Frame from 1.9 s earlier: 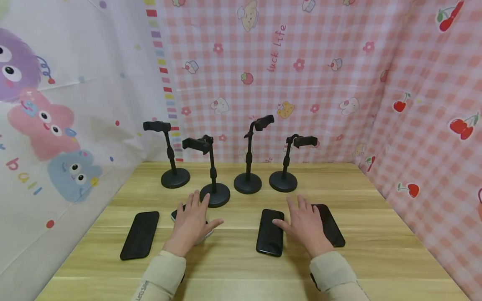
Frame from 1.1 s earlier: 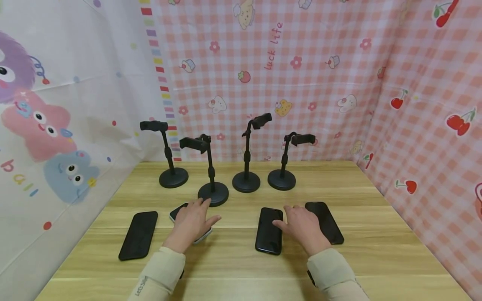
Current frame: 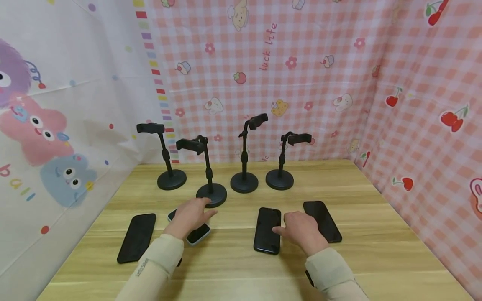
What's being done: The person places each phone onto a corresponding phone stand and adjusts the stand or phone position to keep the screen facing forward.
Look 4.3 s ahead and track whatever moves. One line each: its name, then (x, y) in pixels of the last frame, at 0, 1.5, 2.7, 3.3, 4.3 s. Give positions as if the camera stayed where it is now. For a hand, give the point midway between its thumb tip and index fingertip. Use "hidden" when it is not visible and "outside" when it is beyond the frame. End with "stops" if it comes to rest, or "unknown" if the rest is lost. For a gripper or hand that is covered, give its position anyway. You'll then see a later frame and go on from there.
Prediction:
left hand: (214, 204) (214, 189) (234, 181) (237, 174) (243, 163)

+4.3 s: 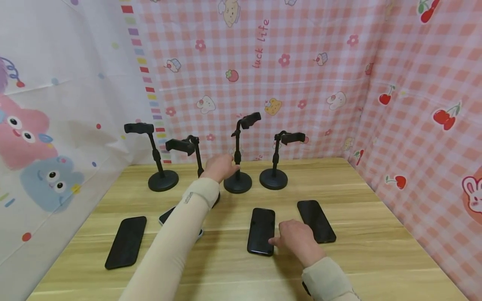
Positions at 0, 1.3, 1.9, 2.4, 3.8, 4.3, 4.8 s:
black phone stand with round base: (237, 156) (237, 157) (239, 159) (240, 162) (246, 166) stops
left hand: (236, 163) (238, 152) (241, 152) (242, 154) (245, 159) stops

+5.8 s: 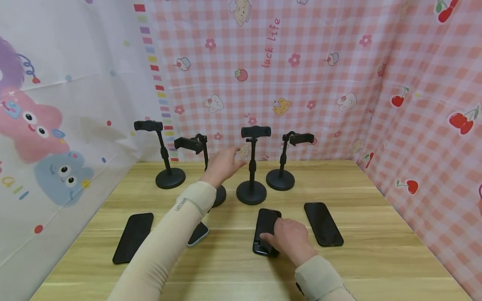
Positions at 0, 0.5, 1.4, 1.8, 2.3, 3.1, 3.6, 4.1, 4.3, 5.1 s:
black smartphone: (267, 232) (267, 232) (267, 232) (267, 232) (266, 229) (268, 228) (269, 229) (269, 227) (269, 222) (267, 196)
left hand: (244, 154) (246, 136) (249, 132) stops
right hand: (269, 232) (269, 233) (264, 219) (263, 220) (265, 221) (269, 235) (271, 235) (271, 233) (271, 228) (267, 210)

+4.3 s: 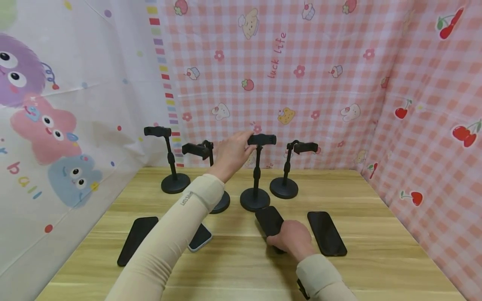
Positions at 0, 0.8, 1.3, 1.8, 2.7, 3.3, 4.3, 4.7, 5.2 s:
black smartphone: (273, 228) (271, 202) (275, 186) (275, 178) (268, 155) (266, 145) (266, 139) stops
right hand: (275, 235) (271, 216) (274, 199) (272, 191) (264, 169) (260, 162) (260, 156) stops

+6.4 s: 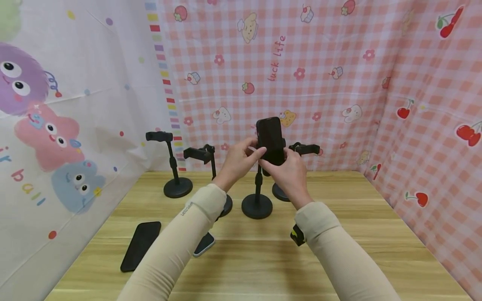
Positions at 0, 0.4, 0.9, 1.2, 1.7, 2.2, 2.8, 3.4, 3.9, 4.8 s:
right hand: (265, 158) (266, 157) (266, 157) (266, 157) (267, 155) (271, 153) (270, 151) (269, 152) (270, 152) (269, 139)

